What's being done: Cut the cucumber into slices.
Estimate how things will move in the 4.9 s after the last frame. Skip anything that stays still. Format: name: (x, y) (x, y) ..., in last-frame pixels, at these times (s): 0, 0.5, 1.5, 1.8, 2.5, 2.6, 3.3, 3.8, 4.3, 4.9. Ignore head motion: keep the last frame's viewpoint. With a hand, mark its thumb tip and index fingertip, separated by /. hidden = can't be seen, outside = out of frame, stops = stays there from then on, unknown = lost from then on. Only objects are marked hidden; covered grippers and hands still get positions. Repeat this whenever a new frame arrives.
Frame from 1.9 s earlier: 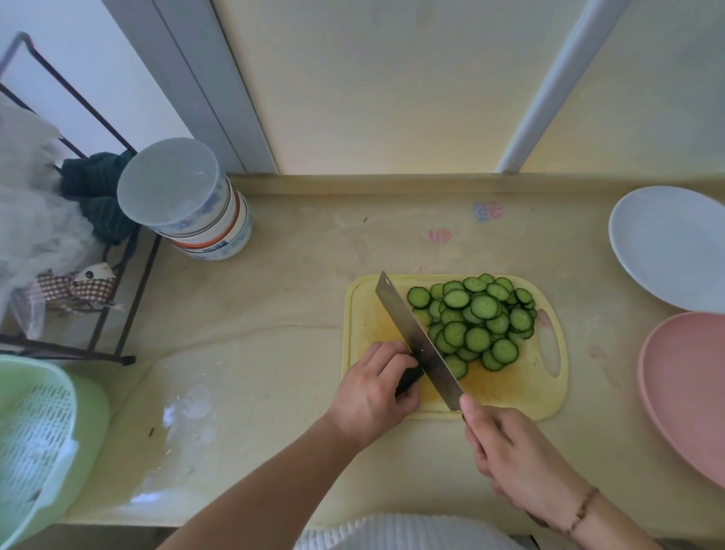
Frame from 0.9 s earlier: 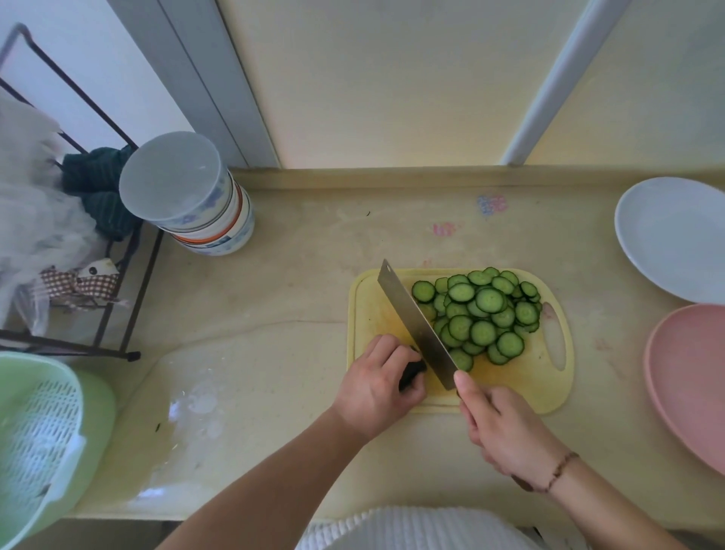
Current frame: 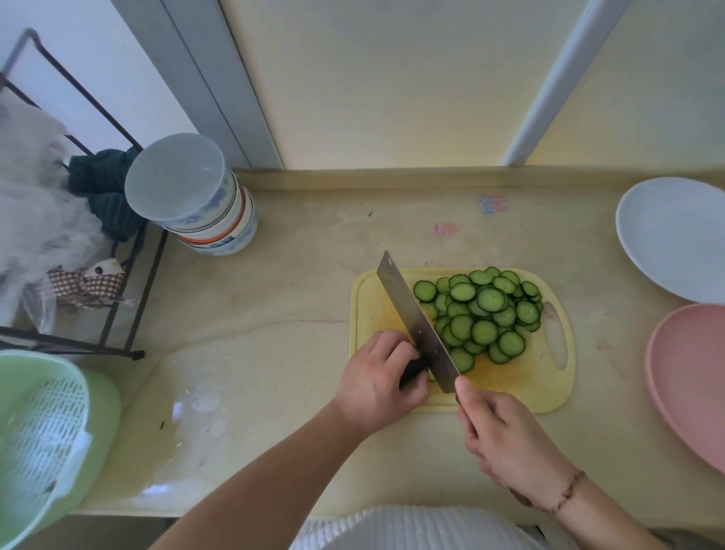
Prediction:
steel cleaver with wooden handle: (420, 327) (476, 329) (508, 334) (489, 345) (435, 356) (434, 356) (404, 325) (416, 333) (403, 325) (414, 331)
dark green cucumber piece: (410, 373) (447, 378) (399, 386) (399, 386) (403, 372) stops
round cucumber slice: hidden hidden (435, 333) (418, 315) stops
left hand: (419, 368)/(409, 356) (433, 371)/(423, 370) (442, 329)/(448, 321) (418, 304)/(420, 292) (406, 370)/(411, 351) (407, 370)/(410, 351) stops
right hand: (455, 379)/(475, 427) (510, 388)/(519, 440) (534, 400)/(536, 452) (521, 408)/(530, 463) (479, 413)/(497, 461) (478, 413)/(499, 463) (438, 369)/(458, 417) (456, 387)/(479, 433) (438, 369)/(458, 417) (452, 379)/(473, 429)

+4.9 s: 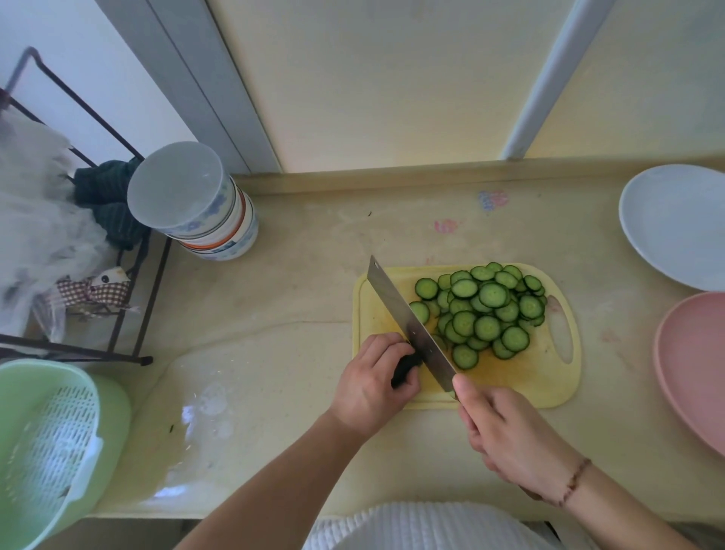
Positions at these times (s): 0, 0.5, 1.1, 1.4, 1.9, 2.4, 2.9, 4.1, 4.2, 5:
steel cleaver with wooden handle: (415, 329) (398, 319) (405, 312) (403, 321) (382, 308) (402, 316) (382, 309) (376, 308) (378, 309) (455, 314)
left hand: (413, 363)/(409, 347) (411, 362)/(409, 348) (411, 369)/(408, 350) (410, 369)/(408, 350) (409, 367)/(408, 351) (410, 367)/(406, 351) (411, 366)/(407, 352) (409, 365)/(408, 353) (408, 364)/(405, 353) (414, 399)/(424, 387)
right hand: (453, 376)/(477, 425) (434, 358)/(455, 404) (440, 347)/(464, 397) (444, 365)/(470, 411) (420, 343)/(446, 387) (441, 357)/(463, 407) (420, 344)/(447, 388) (411, 344)/(438, 387) (417, 341)/(442, 383) (501, 372)/(528, 373)

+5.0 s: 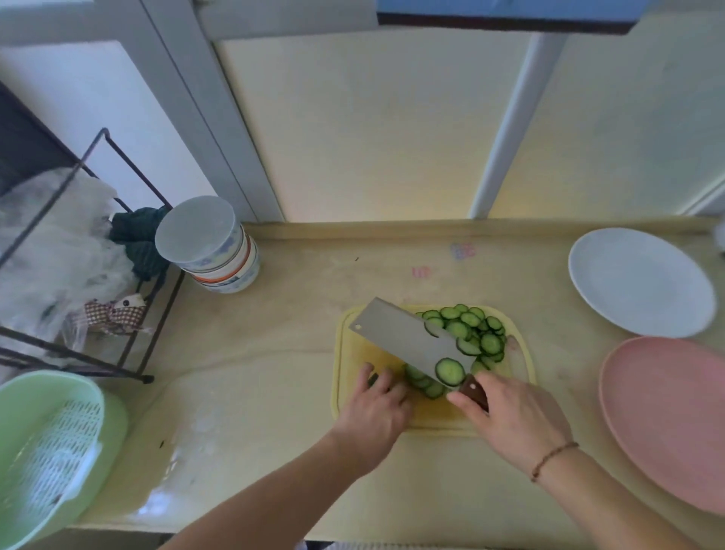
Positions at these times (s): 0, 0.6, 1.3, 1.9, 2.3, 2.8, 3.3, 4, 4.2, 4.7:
steel cleaver with wooden handle: (417, 342) (477, 338) (422, 344) (521, 378) (523, 388) (490, 382) (389, 381) (387, 378) (381, 374) (374, 358)
dark green cucumber piece: (373, 380) (373, 380) hidden hidden hidden (374, 396) (373, 403) stops
left hand: (385, 424)/(394, 412) (401, 336)/(411, 327) (501, 389)/(508, 371) (486, 361)/(491, 340) (453, 334)/(451, 323) (377, 355)/(371, 354) (380, 399)/(381, 384) stops
right hand: (451, 392)/(479, 397) (520, 393)/(542, 407) (494, 408)/(512, 395) (552, 425)/(545, 402) (584, 422)/(606, 450) (547, 433)/(565, 479) (422, 416)/(448, 456) (423, 419)/(448, 463) (415, 414)/(440, 458) (401, 391)/(422, 435)

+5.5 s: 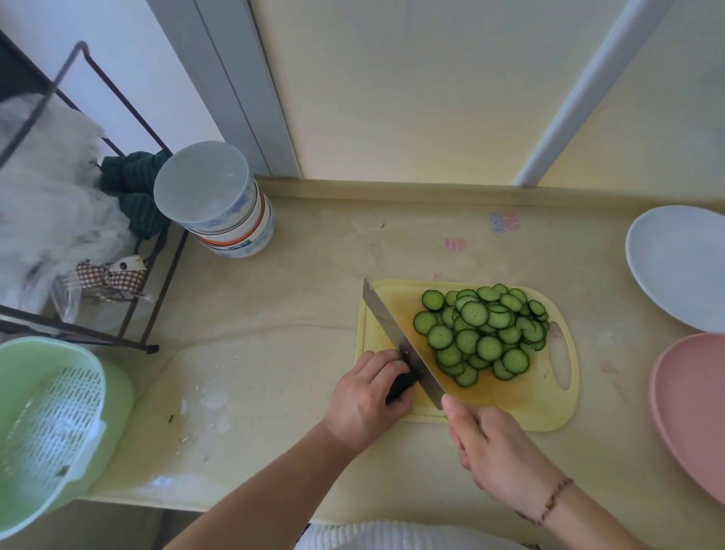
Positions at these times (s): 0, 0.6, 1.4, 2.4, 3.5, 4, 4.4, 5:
steel cleaver with wooden handle: (406, 347) (401, 336) (391, 332) (385, 330) (382, 327) (393, 336) (393, 338) (384, 329)
dark green cucumber piece: (398, 387) (392, 387) (391, 385) (391, 383) (389, 388) (386, 389) (384, 386) (379, 383)
right hand: (443, 398)/(465, 443) (434, 378)/(453, 425) (423, 373)/(442, 418) (417, 374)/(436, 420) (412, 370)/(431, 416) (427, 378)/(448, 428) (427, 382)/(446, 432) (415, 377)/(431, 424)

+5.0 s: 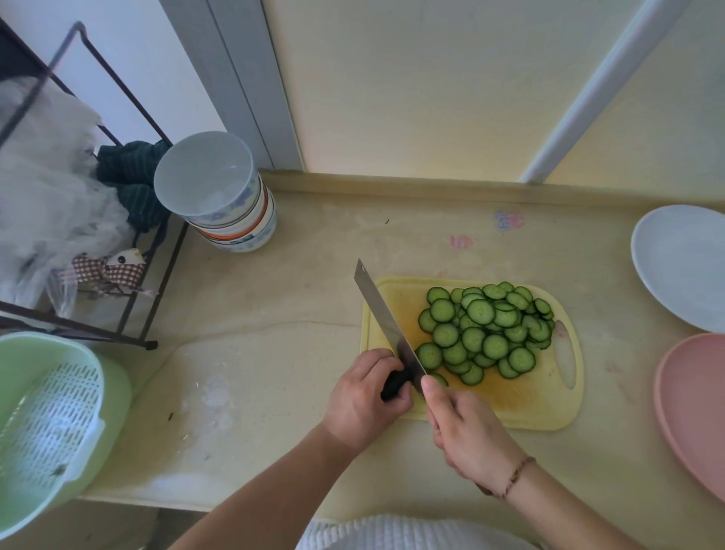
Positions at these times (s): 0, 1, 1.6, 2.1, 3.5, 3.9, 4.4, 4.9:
steel cleaver with wooden handle: (392, 327) (403, 327) (406, 337) (401, 340) (423, 338) (439, 348) (511, 344) (504, 387)
dark green cucumber piece: (393, 383) (390, 394) (391, 403) (393, 401) (383, 378) (383, 378) (380, 371) (378, 366)
round cucumber slice: hidden hidden hidden hidden (457, 371) (442, 346) (427, 321) (411, 316)
left hand: (405, 380)/(399, 367) (404, 385)/(401, 366) (403, 385)/(402, 369) (401, 384)/(402, 369) (405, 394)/(404, 376) (451, 394)/(467, 391) (415, 316)/(417, 313) (379, 351)/(366, 325)
right hand: (425, 376)/(439, 424) (438, 360)/(447, 408) (441, 380)/(454, 428) (438, 386)/(458, 436) (457, 404)/(493, 416) (480, 438)/(504, 424) (535, 421)/(570, 440) (520, 451)/(560, 489)

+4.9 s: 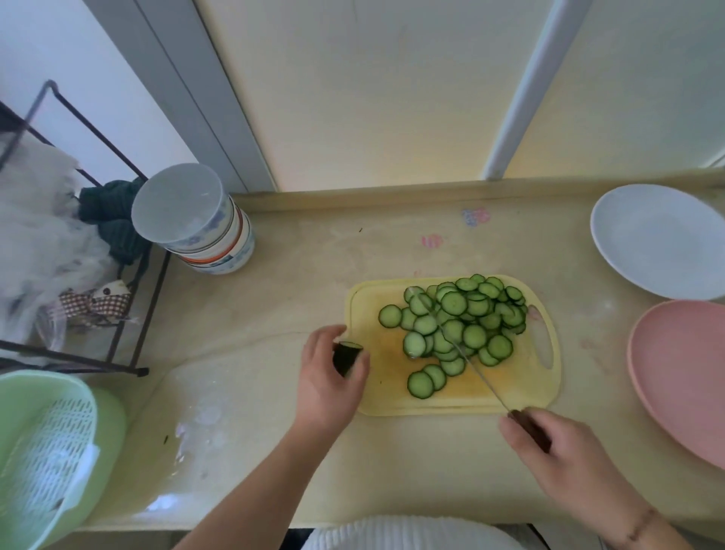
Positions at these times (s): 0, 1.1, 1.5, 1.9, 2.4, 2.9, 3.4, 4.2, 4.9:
steel cleaver with wooden handle: (476, 370) (389, 359) (395, 354) (398, 353) (393, 353) (390, 350) (383, 334) (370, 336) (371, 343)
dark green cucumber piece: (344, 358) (372, 365) (375, 360) (380, 360) (380, 358) (378, 355) stops
left hand: (360, 351)/(346, 328) (374, 376)/(376, 360) (387, 377)/(380, 357) (386, 370)/(390, 365) (388, 370)/(389, 365) (386, 372)/(390, 363) (384, 370)/(384, 360) (388, 371)/(389, 363) (382, 371)/(385, 363)
right hand: (494, 428)/(537, 460) (428, 396)/(452, 434) (432, 391)/(454, 431) (443, 401)/(468, 441) (439, 399)/(464, 439) (435, 393)/(462, 434) (418, 369)/(444, 408) (406, 372)/(430, 413) (414, 387)/(442, 427)

